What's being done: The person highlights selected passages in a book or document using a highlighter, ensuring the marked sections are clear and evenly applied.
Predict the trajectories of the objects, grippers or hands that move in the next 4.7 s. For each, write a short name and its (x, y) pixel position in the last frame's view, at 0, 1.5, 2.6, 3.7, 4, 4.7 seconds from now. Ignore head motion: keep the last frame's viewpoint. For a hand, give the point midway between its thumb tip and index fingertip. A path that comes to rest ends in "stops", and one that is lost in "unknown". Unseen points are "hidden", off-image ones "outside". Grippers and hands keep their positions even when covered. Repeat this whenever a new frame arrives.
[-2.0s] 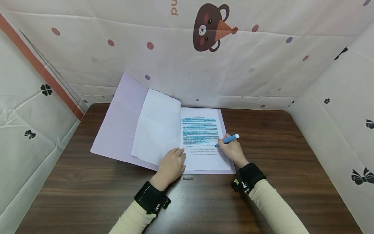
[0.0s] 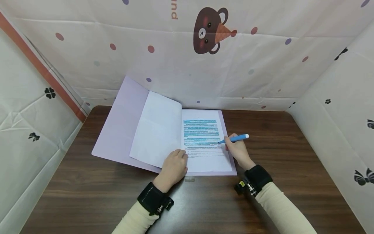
blue highlighter: (234, 139) (250, 145) stops
highlighted printed page: (204, 138) (204, 138) (204, 139) (203, 136) (201, 133) (198, 126)
left hand: (188, 163) (219, 169) (217, 166) (210, 158) (203, 154) (184, 152)
right hand: (228, 141) (243, 144) stops

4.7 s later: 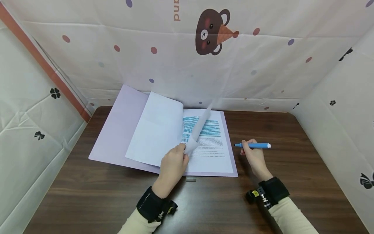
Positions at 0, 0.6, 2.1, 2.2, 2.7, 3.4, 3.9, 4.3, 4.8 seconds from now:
blue highlighter: (253, 146) (253, 145) (256, 143) (256, 143) (256, 144) (254, 143) (251, 140) (247, 136) (238, 133)
highlighted printed page: (199, 127) (178, 126) (159, 134) stops
left hand: (186, 152) (165, 153) (147, 153) (148, 153) (143, 159) (152, 152) (182, 151) (193, 155) (188, 157)
right hand: (246, 144) (246, 143) (248, 140) (247, 140) (247, 141) (246, 140) (243, 137) (239, 134) (231, 132)

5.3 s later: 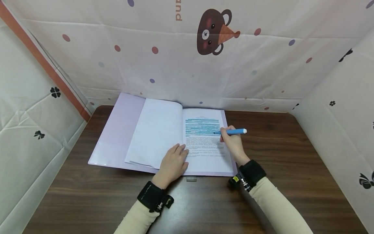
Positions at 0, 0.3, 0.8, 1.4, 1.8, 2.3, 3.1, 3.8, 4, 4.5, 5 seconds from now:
blue highlighter: (231, 132) (227, 131) (215, 132) (209, 133) (209, 134) (208, 134) (207, 134) (209, 134) (209, 134) (212, 134) (213, 134)
right hand: (225, 131) (221, 132) (210, 134) (205, 135) (204, 136) (203, 137) (203, 137) (206, 137) (206, 137) (208, 137) (210, 137)

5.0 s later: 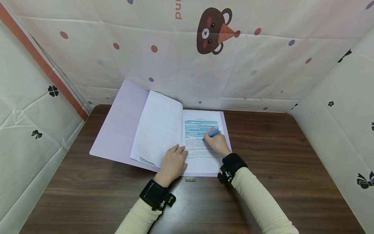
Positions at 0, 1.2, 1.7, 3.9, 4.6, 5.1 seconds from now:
blue highlighter: (213, 133) (218, 133) (220, 134) (229, 133) (231, 134) (232, 134)
right hand: (209, 137) (215, 137) (216, 137) (225, 137) (227, 137) (229, 137)

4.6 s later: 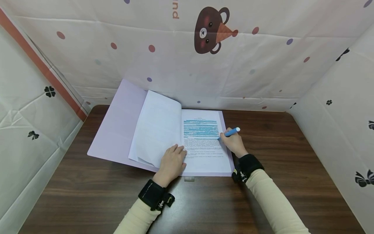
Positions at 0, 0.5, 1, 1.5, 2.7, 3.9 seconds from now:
blue highlighter: (230, 133) (231, 133) (232, 133) (233, 133) (218, 133) (200, 134)
right hand: (226, 137) (227, 137) (228, 137) (228, 137) (215, 135) (196, 137)

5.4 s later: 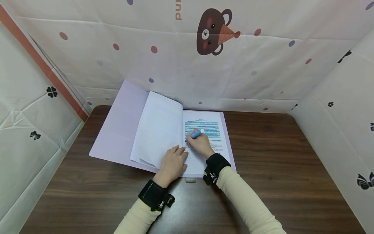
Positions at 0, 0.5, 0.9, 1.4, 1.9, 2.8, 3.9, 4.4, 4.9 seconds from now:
blue highlighter: (196, 135) (195, 135) (197, 135) (198, 135) (200, 135) (202, 135) (207, 135) (210, 135) (212, 135)
right hand: (190, 138) (191, 138) (193, 138) (195, 138) (196, 138) (199, 138) (204, 138) (207, 138) (210, 138)

